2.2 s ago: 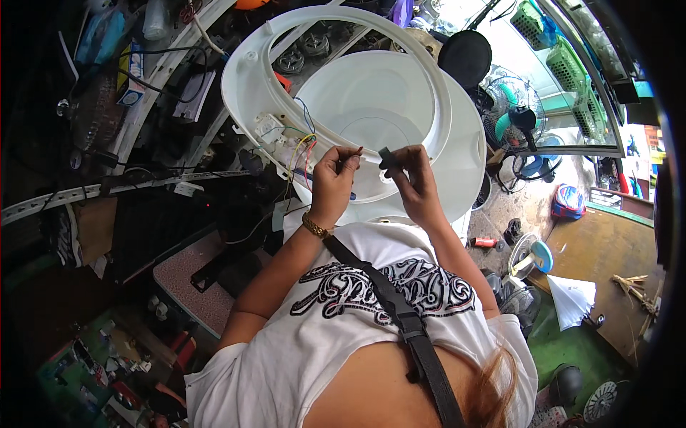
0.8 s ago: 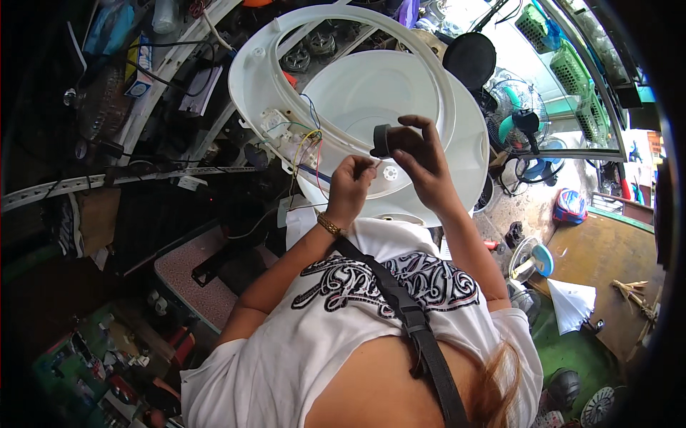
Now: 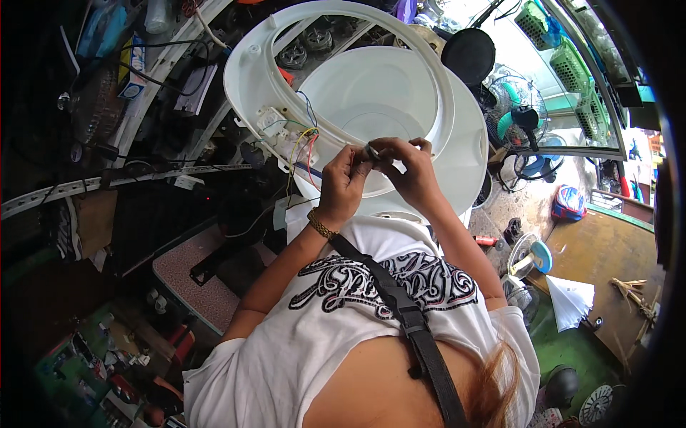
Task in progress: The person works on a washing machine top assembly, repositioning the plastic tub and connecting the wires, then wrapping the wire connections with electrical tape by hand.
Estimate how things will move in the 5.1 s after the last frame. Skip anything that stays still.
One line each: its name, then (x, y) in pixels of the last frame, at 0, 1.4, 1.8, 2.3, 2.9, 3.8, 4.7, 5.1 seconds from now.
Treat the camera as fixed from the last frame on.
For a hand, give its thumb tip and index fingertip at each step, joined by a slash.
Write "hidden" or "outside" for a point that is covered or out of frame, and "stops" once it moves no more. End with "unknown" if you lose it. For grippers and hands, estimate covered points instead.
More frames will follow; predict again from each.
black electrical tape roll: (371, 153) hidden (375, 149) (383, 168) (379, 168) (378, 152) (387, 180) (384, 127)
red and black spliced wire: (359, 159) (368, 160) (368, 161) (361, 161) (365, 166) (367, 161) (307, 158) (376, 161)
right hand: (376, 163)/(377, 140) (378, 159)/(378, 156) (381, 165)/(378, 138) (386, 184)/(396, 138) (385, 181)/(388, 156) (398, 180)/(396, 126) (415, 201)/(406, 169) (408, 155)/(403, 116)

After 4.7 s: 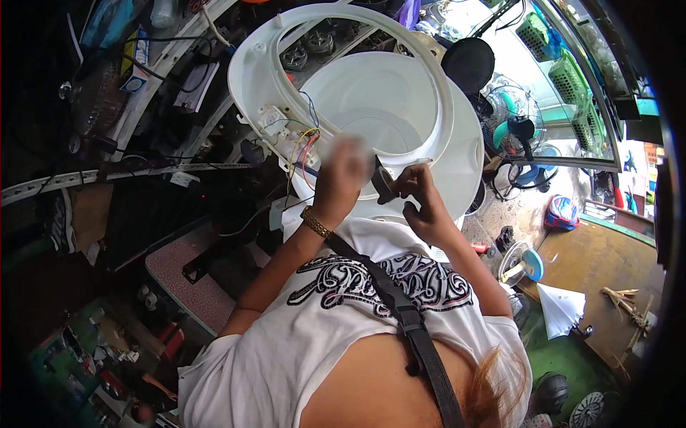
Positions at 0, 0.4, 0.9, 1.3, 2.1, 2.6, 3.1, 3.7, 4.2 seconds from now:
black electrical tape roll: (383, 184) (382, 132) (393, 152) (381, 183) (397, 179) (387, 194) (395, 143) (390, 157) (373, 166)
red and black spliced wire: (304, 160) (372, 165) (379, 172) (365, 158) (379, 163) (374, 157) (381, 163) (378, 164) (381, 173)
left hand: (363, 160)/(363, 156) (371, 171)/(373, 166) (374, 172)/(378, 169) (368, 160)/(363, 159) (371, 165)/(373, 159) (375, 162)/(372, 157) (378, 166)/(374, 164) (376, 169)/(372, 166) (377, 176)/(372, 170)
right hand: (409, 206)/(402, 174) (404, 160)/(401, 122) (417, 174)/(410, 146) (411, 206)/(408, 171) (417, 199)/(411, 169) (417, 214)/(410, 183) (410, 170)/(419, 121) (385, 173)/(385, 159) (384, 180)/(388, 177)

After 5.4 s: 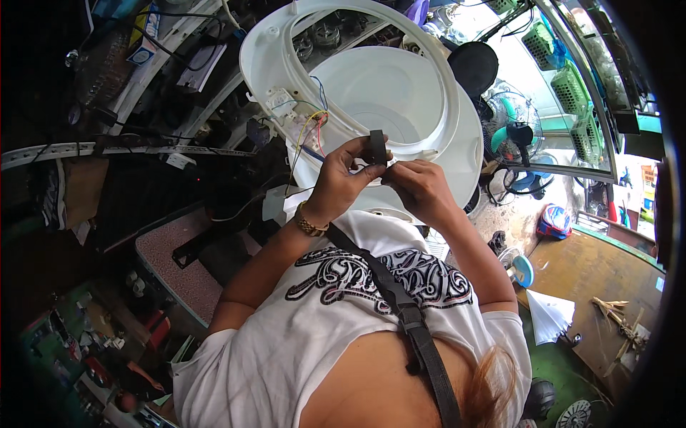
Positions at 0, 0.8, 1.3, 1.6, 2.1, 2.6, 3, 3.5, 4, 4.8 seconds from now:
black electrical tape roll: (377, 148) (390, 188) (381, 169) (381, 160) (389, 156) (396, 152) (418, 158) (420, 168) (422, 180) (459, 130)
red and black spliced wire: (387, 168) (387, 165) (375, 158) (376, 157) (398, 162) (405, 149) (408, 156) (408, 161) (405, 158) (431, 133)
left hand: (383, 171)/(384, 141) (390, 176)/(392, 168) (376, 159)/(372, 157) (384, 138)/(377, 145) (394, 121)/(383, 131) (388, 122)/(388, 128) (405, 161)/(397, 147) (397, 156)/(393, 153) (395, 153)/(392, 150) (430, 126)/(423, 129)
right hand: (391, 182)/(388, 177) (388, 157)/(397, 138) (369, 178)/(382, 158) (376, 167)/(387, 151) (396, 170)/(395, 165) (399, 143)/(399, 147) (405, 135)/(406, 147) (405, 157)/(410, 159) (410, 147)/(406, 166) (439, 128)/(443, 125)

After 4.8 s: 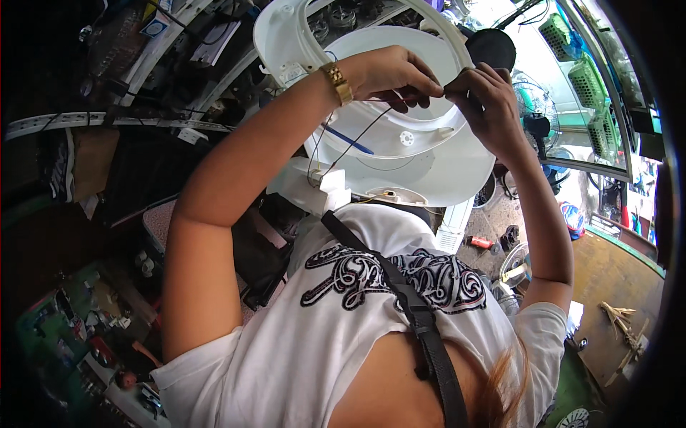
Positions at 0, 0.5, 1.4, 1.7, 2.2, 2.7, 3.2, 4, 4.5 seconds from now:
black electrical tape roll: (472, 98) hidden hidden hidden (384, 129) (392, 123) (386, 129) (390, 130) (391, 124)
red and black spliced wire: (442, 93) (419, 120) (432, 110) stops
yellow spliced wire: (316, 150) (316, 150) (319, 153) (356, 128) (356, 125) (359, 113) (360, 109) (370, 119) (379, 120)
small white plastic cover: (334, 189) (334, 189) (329, 169) (352, 175) (367, 157) stops
left hand: (443, 93)/(435, 98) (363, 82)/(362, 67) (315, 135)/(324, 137) (357, 125)/(364, 126) (348, 142)/(353, 106) (356, 117)/(362, 122) (361, 114)/(358, 122) (379, 135)/(380, 117) (380, 130)/(375, 123)
right hand: (451, 96)/(455, 93) (474, 120)/(478, 118) (433, 136)/(436, 128) (374, 129)/(373, 123) (365, 130)/(370, 133) (371, 122)/(373, 118) (390, 122)/(385, 106) (397, 143)/(409, 114) (390, 141)/(410, 123)

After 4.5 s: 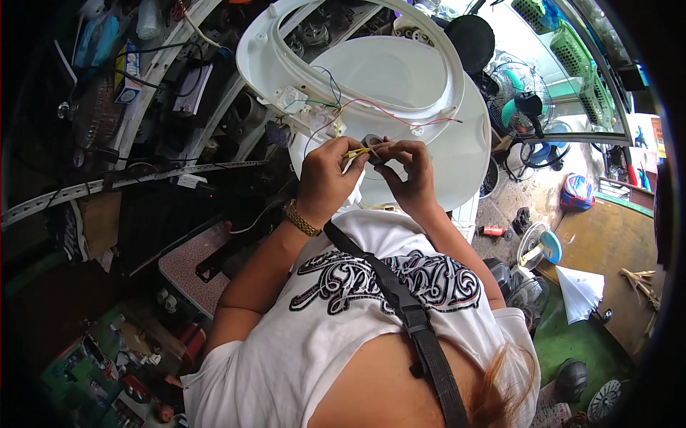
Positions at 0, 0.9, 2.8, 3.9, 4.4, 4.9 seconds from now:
black electrical tape roll: (374, 148) (375, 150) (368, 145) (376, 156) (374, 127) (375, 162)
right hand: (377, 164)/(392, 144) (378, 169)/(391, 150) (369, 146)/(371, 142) (380, 167)/(383, 130) (378, 144)/(368, 129) (391, 184)/(389, 140)

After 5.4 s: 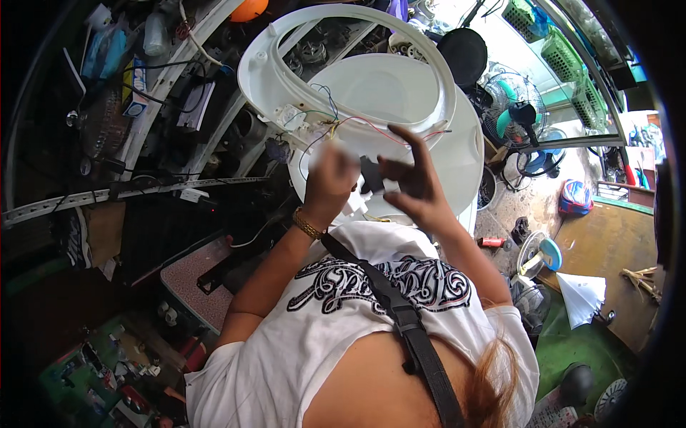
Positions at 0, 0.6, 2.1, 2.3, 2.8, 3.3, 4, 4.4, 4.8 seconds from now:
black electrical tape roll: (371, 174) (371, 164) (355, 145) (362, 182) (378, 135) (377, 147) (385, 127) (379, 190) (378, 123)
yellow spliced wire: (333, 131) (335, 136) (323, 150) (335, 139) (330, 150) stops
left hand: (355, 164)/(352, 163) (361, 165)/(357, 163) (349, 165)/(347, 157) (350, 155)/(348, 147) (367, 172)/(369, 166) (363, 168)/(366, 164) (369, 177)/(370, 172) (353, 159)/(345, 157) (366, 174)/(364, 163)
right hand: (384, 193)/(393, 126) (398, 186)/(399, 112) (382, 163)/(382, 99) (378, 217)/(392, 137) (397, 161)/(406, 100) (400, 171)/(401, 111) (407, 155)/(412, 92) (405, 218)/(394, 156) (408, 154)/(405, 89)

